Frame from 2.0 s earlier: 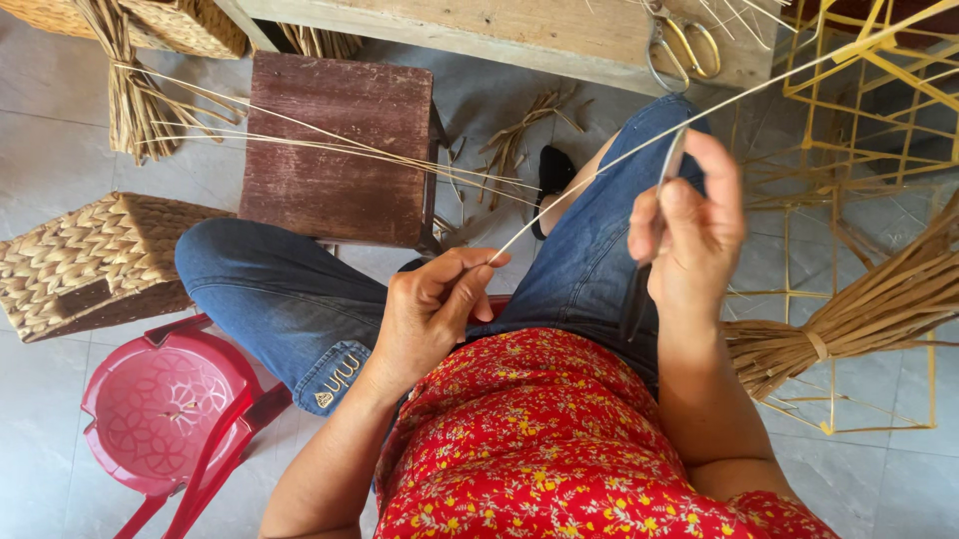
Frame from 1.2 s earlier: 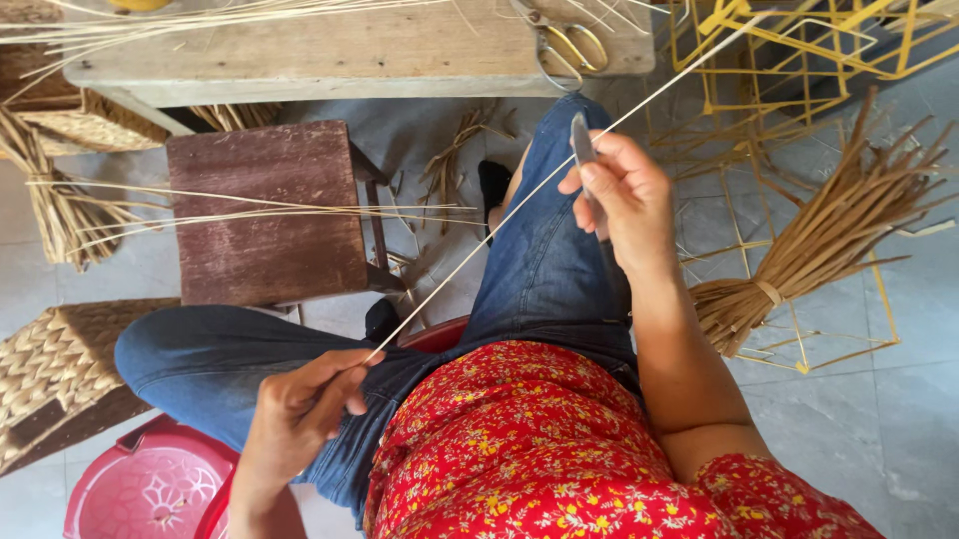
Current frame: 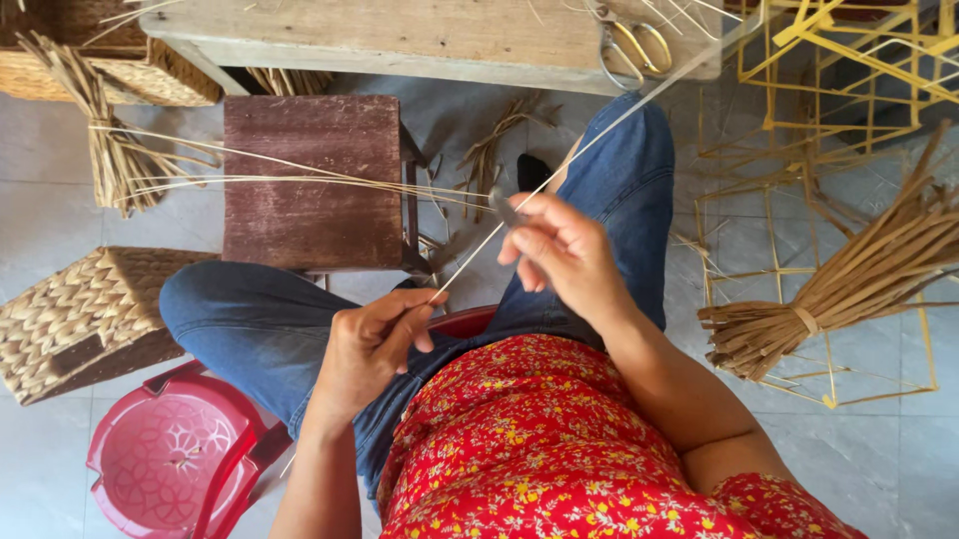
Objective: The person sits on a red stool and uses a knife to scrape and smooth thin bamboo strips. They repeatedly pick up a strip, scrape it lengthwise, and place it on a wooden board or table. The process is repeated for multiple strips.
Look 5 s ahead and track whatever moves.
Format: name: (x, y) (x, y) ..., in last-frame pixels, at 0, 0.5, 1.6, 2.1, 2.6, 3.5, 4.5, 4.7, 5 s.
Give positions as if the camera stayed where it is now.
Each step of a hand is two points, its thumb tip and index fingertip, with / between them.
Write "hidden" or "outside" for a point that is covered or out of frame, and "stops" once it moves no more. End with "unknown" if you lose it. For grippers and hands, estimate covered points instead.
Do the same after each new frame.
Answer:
black-handled knife: (527, 240) (698, 205) (519, 280) (606, 214) (718, 207) (556, 226) (608, 241) (502, 273) (560, 234)
thin bamboo strip: (532, 195) (549, 222) (512, 219) (554, 202) (542, 239) (533, 204) (440, 210) (500, 218) (517, 225)
left hand: (425, 309)/(439, 295) (380, 336)/(395, 325) (443, 298)/(457, 287) (433, 313)/(449, 305) (398, 330)/(414, 324) (442, 300)/(456, 295) (383, 296)/(401, 289) (437, 290)/(453, 282) (433, 304)/(450, 300)
right hand: (519, 235)/(506, 206) (706, 149)/(701, 129) (507, 268)/(484, 237) (598, 190)/(592, 158) (728, 150)/(737, 123) (552, 214)/(539, 189) (605, 225)/(594, 183) (500, 275)/(477, 234) (548, 219)/(533, 199)

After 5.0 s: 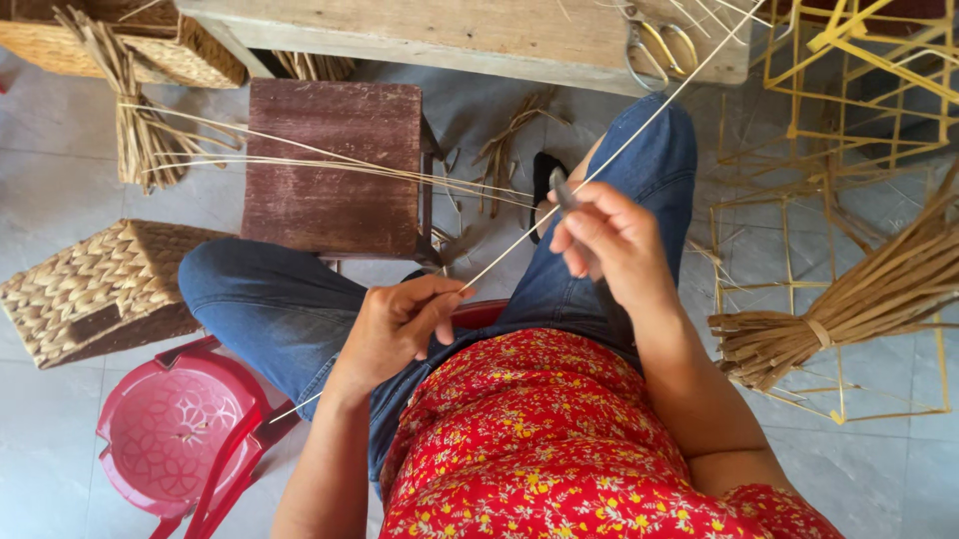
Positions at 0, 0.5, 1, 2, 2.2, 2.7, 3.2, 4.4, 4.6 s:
black-handled knife: (581, 232) (728, 227) (584, 272) (650, 242) (641, 240) (583, 235) (673, 215) (549, 252) (598, 211)
thin bamboo strip: (539, 222) (413, 226) (258, 221) (602, 175) (628, 167) (584, 183) (588, 201) (562, 207) (556, 212)
left hand: (452, 295)/(468, 292) (296, 321)/(315, 306) (170, 221)/(172, 211) (454, 219)/(458, 182) (486, 246)/(491, 234) (476, 277)/(481, 271) (447, 302)/(454, 293) (485, 280)/(494, 275) (470, 289)/(479, 285)
right hand: (570, 216)/(557, 196) (754, 166)/(755, 140) (580, 263)/(551, 240) (651, 196)/(629, 158) (636, 196)/(619, 155) (575, 214)/(567, 182) (672, 166)/(664, 145) (543, 247)/(527, 216) (595, 204)/(582, 183)

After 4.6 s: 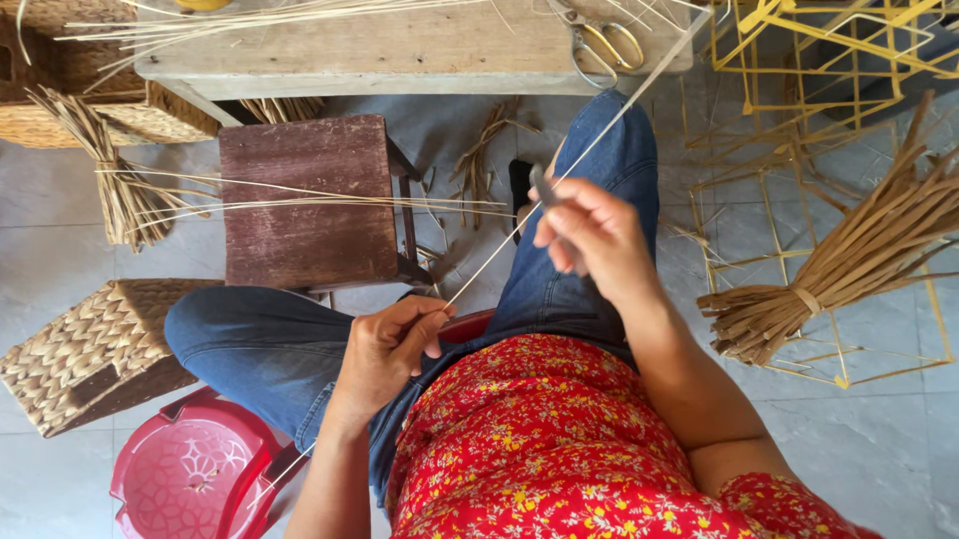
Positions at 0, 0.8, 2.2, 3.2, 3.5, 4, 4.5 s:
black-handled knife: (557, 222) (575, 241) (507, 287) (644, 204) (726, 209) (538, 277) (636, 228)
thin bamboo strip: (517, 228) (475, 215) (532, 224) (515, 252) (435, 272) (497, 256) (333, 273)
left hand: (442, 314)/(452, 308) (428, 289)/(441, 284) (461, 306)/(478, 306) (429, 332)/(439, 326) (395, 331)/(406, 320) (444, 312)/(453, 301) (310, 296)/(321, 275)
right hand: (554, 215)/(539, 195) (572, 233)/(553, 195) (501, 283)/(476, 249) (641, 165)/(628, 149) (750, 135)/(750, 111) (526, 254)/(509, 227) (638, 170)/(631, 142)

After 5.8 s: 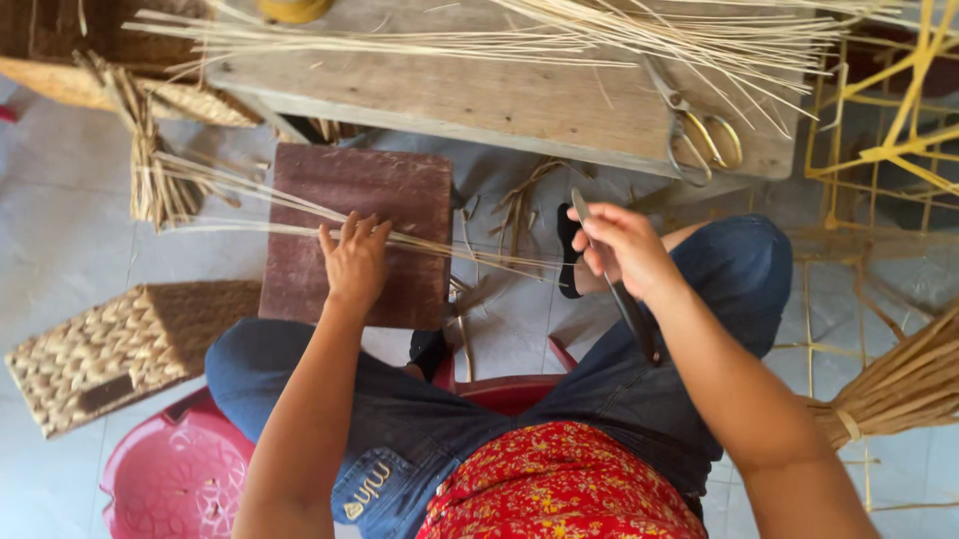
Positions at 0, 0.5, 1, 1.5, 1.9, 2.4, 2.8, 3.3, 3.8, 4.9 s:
black-handled knife: (614, 279) (632, 115) (605, 31) (597, 51) (572, 24) (559, 20) (569, 22) (626, 2) outside (583, 11)
left hand: (373, 242)/(386, 220) (385, 225)/(390, 207) (391, 217)/(393, 201) (395, 217)/(395, 202) (392, 218)/(393, 202) (392, 219)/(393, 204) (392, 218)/(391, 202) (393, 222)/(391, 205) (390, 221)/(390, 204) (393, 214)/(394, 198)
right hand: (590, 222)/(573, 217) (622, 61)/(608, 60) (592, 32)/(601, 27) (582, 73)/(595, 65) (557, 35)/(575, 25) (549, 25)/(560, 19) (556, 31)/(571, 28) (608, 14)/(609, 11) (617, 7)/(619, 4) (562, 7)/(574, 8)

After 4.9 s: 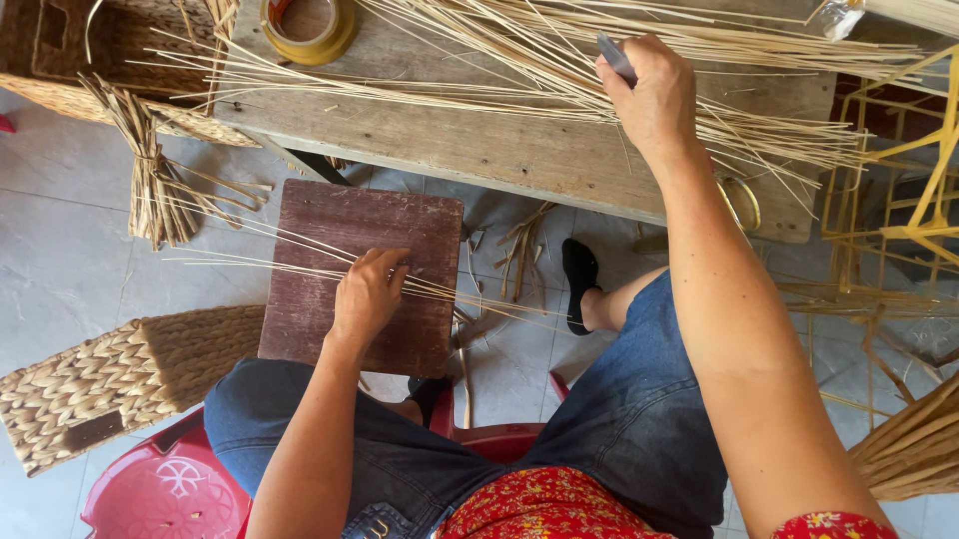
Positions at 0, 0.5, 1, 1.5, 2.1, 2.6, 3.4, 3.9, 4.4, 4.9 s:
black-handled knife: (623, 69) (557, 203) (631, 404) (609, 482) (721, 454) (760, 483) (756, 437) (611, 490) (700, 432) (752, 454)
thin bamboo strip: hidden (539, 194) (527, 401) (609, 454) (590, 474) (546, 442) (585, 482) (549, 474) (570, 465) (531, 462)
left hand: (406, 266)/(407, 250) (422, 303)/(439, 283) (498, 425)/(500, 410) (548, 518)/(555, 499) outside (479, 527)/(490, 509) outside (510, 519)/(518, 504) outside/(493, 526) (475, 530)/(484, 511)
right hand: (601, 62)/(614, 65) (538, 185)/(544, 193) (589, 404)/(594, 380) (606, 488)/(588, 440) (721, 411)/(716, 382) (764, 448)/(762, 397) (770, 392)/(764, 365) (603, 496)/(584, 453) (701, 386)/(689, 364) (753, 423)/(748, 382)

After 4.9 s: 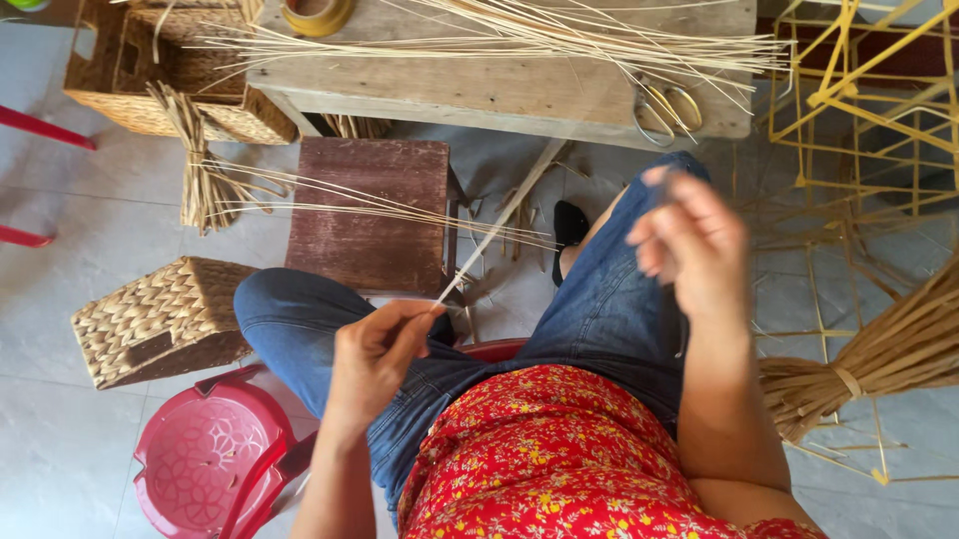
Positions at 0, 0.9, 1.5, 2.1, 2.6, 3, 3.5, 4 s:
black-handled knife: (670, 247) (609, 265) (705, 255) (551, 312) (599, 280) (531, 272) (635, 240) (737, 217)
thin bamboo strip: (472, 262) (507, 285) (75, 293) (526, 254) (583, 220) (548, 234) (567, 218) (534, 261)
left hand: (427, 320)/(435, 308) (459, 327)/(464, 318) (0, 274)/(11, 267) (451, 255)/(456, 249) (455, 276)/(451, 254) (486, 305)/(493, 293) (443, 323)/(449, 310) (397, 348)/(403, 337)
right hand: (663, 214)/(656, 182) (596, 220)/(583, 213) (716, 198)/(708, 180) (532, 283)/(514, 237) (584, 237)/(561, 218) (529, 272)/(517, 247) (622, 189)/(610, 174) (748, 159)/(744, 145)

